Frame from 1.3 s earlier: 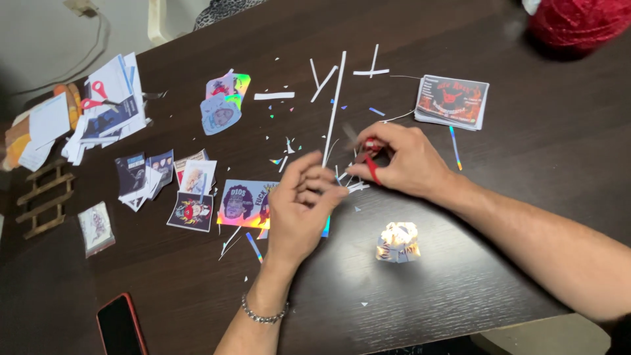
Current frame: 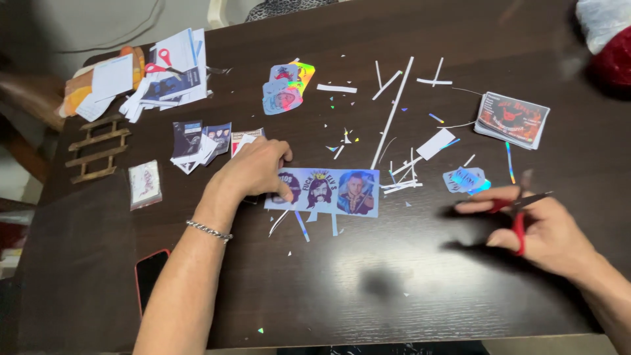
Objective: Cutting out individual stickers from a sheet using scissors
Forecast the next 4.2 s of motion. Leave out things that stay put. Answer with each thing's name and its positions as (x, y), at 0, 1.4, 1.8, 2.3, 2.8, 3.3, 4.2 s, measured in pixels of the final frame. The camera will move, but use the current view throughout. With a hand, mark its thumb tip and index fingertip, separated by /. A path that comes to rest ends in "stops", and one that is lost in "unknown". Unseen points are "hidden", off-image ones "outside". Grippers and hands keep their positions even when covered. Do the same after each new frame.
red-handled scissors: (518, 209) (580, 182) (563, 260) (595, 217) (588, 226) (512, 267) (533, 254)
small rounded holographic sticker: (466, 180) (526, 271) (510, 285) outside (451, 257) (376, 184) (285, 96)
left hand: (291, 202)/(286, 166) (501, 351)/(483, 277) outside/(474, 285) (496, 345)/(486, 354) (437, 259)/(441, 255) (404, 256)/(429, 241) (293, 180)/(275, 144)
right hand: (488, 241)/(476, 200) (548, 191)/(530, 165) (573, 299)/(499, 226) (589, 244)/(542, 189) (593, 236)/(534, 196) (511, 280)/(477, 234) (534, 272)/(490, 230)

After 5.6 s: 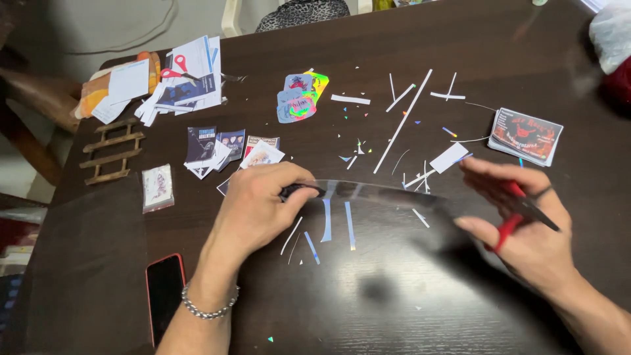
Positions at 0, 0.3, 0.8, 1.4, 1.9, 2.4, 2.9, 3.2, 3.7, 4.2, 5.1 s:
red-handled scissors: (519, 207) (448, 199) (490, 127) (574, 3) (576, 14) (561, 30) (555, 31) (545, 37) (545, 37) (543, 44) (544, 42)
holographic portrait sticker sheet: (360, 193) (362, 205) (387, 135) (403, 26) (405, 30) (388, 52) (384, 60) (381, 60) (379, 59) (379, 63) (354, 55)
left hand: (314, 187)/(309, 188) (326, 210)/(324, 209) (332, 173)/(330, 165) (325, 82)/(302, 114) (325, 94)/(323, 98) (321, 105)/(319, 115) (298, 96)/(306, 116) (199, 84)/(293, 83) (247, 87)/(294, 122) (309, 104)/(308, 112) (285, 97)/(287, 111)
right hand: (464, 232)/(492, 174) (418, 223)/(426, 171) (442, 147)/(475, 102) (481, 30)/outside (483, 35)/outside (467, 56)/outside (458, 59)/outside (453, 61)/outside (453, 61)/outside (450, 66)/(524, 3) (453, 64)/(513, 3)

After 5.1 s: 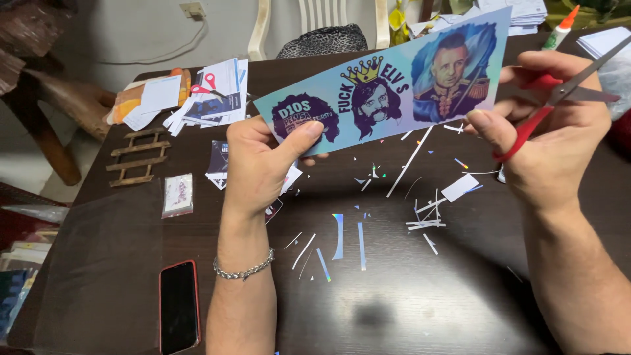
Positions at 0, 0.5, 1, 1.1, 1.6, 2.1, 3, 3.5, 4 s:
red-handled scissors: (554, 99) (597, 119) (381, 200) (385, 197) (388, 195) (388, 195) (388, 198) stops
holographic portrait sticker sheet: (383, 95) (362, 77) (413, 97) (414, 99) (423, 106) (421, 107) (423, 110) (427, 112) (434, 114)
left hand: (319, 127)/(318, 139) (301, 118)/(302, 127) (340, 136)/(333, 158) (345, 137)/(341, 153) (354, 142)/(346, 162) (355, 143)/(347, 166) (357, 150)/(346, 177) (359, 155)/(348, 180) (361, 154)/(354, 190)
right hand: (471, 110)/(527, 64) (578, 122)/(572, 68) (355, 231)/(356, 208) (359, 228)/(360, 204) (361, 223)/(363, 201) (360, 223)/(362, 202) (357, 226)/(367, 209) (356, 226)/(369, 213) (356, 225)/(367, 215)

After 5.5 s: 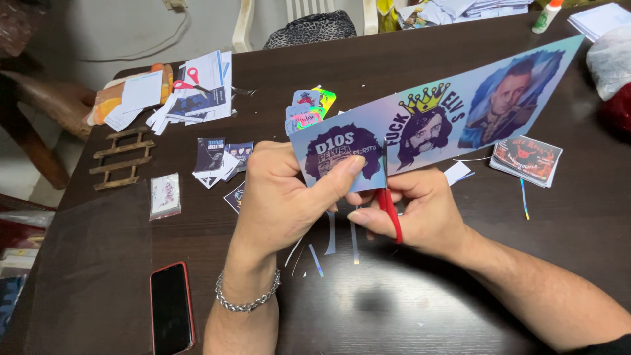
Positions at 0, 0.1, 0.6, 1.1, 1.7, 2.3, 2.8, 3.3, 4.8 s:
red-handled scissors: (386, 197) (384, 194) (386, 192) (376, 193) (368, 203) (371, 211) (376, 217) (382, 227) (366, 200)
holographic portrait sticker sheet: (430, 120) (431, 121) (428, 123) (413, 124) (397, 144) (390, 166) (422, 163) (436, 169) (400, 146)
left hand: (360, 163)/(356, 193) (359, 159)/(355, 194) (358, 160)/(341, 192) (324, 149)/(308, 118) (321, 164)/(378, 135) (332, 187)/(376, 154) (344, 193)/(398, 160) (346, 202)/(415, 175) (333, 188)/(381, 146)
right hand: (354, 219)/(355, 200) (352, 215)/(353, 199) (351, 214)/(352, 201) (345, 215)/(360, 217) (346, 237)/(383, 238) (365, 256)/(359, 249) (350, 250)/(357, 244) (354, 253)/(376, 252) (349, 233)/(360, 239)

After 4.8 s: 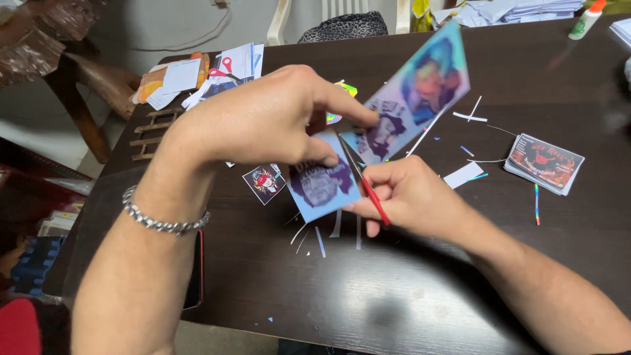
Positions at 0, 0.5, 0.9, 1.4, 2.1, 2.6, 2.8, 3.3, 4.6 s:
red-handled scissors: (363, 179) (405, 141) (403, 144) (416, 123) (400, 139) (407, 131) (384, 152) (379, 154) (363, 166)
holographic portrait sticker sheet: (389, 123) (376, 165) (374, 185) stops
square holographic D10S sticker: hidden (318, 188) (344, 163) (326, 161) (333, 174) (342, 188) (344, 193) (343, 195) (297, 175)
left hand: (329, 160)/(376, 126) (322, 179)/(336, 82) (293, 126)/(291, 94) (319, 184)/(328, 201) (327, 197)/(329, 209) (334, 212)/(335, 226) (337, 218)/(337, 231) (313, 215)/(330, 217) (312, 182)/(316, 196)
right hand: (344, 208)/(354, 215) (378, 188)/(381, 149) (363, 170)/(379, 145) (363, 140)/(382, 136) (356, 166)/(367, 142) (362, 155)/(370, 135) (354, 184)/(359, 151) (352, 185)/(356, 153) (333, 196)/(338, 169)

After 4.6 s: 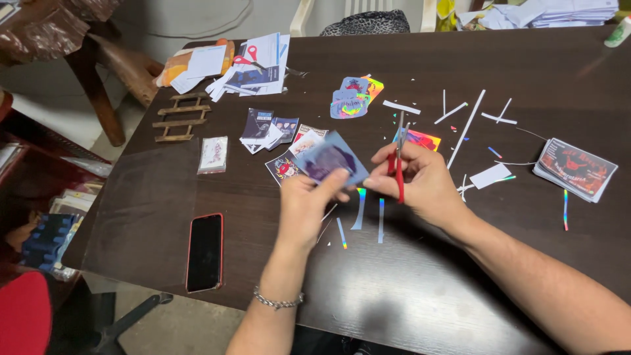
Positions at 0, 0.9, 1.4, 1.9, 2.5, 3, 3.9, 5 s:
red-handled scissors: (398, 158) (367, 199) (367, 199) (367, 202) (369, 205) (369, 207) (371, 213) (370, 221)
square holographic D10S sticker: (331, 163) (324, 151) (324, 152) (324, 153) (325, 156) (327, 163) (330, 172) (333, 185)
left hand: (346, 170)/(348, 185) (339, 165)/(341, 166) (341, 164)/(341, 167) (343, 169)/(344, 172) (347, 170)/(345, 176) (346, 180)/(343, 180) (344, 191)/(341, 187) (344, 182)/(343, 186)
right hand: (367, 186)/(372, 160) (348, 225)/(350, 209) (347, 226)/(350, 212) (344, 227)/(349, 218) (344, 225)/(351, 228) (344, 230)/(352, 227) (343, 224)/(352, 230) (341, 226)/(349, 236)

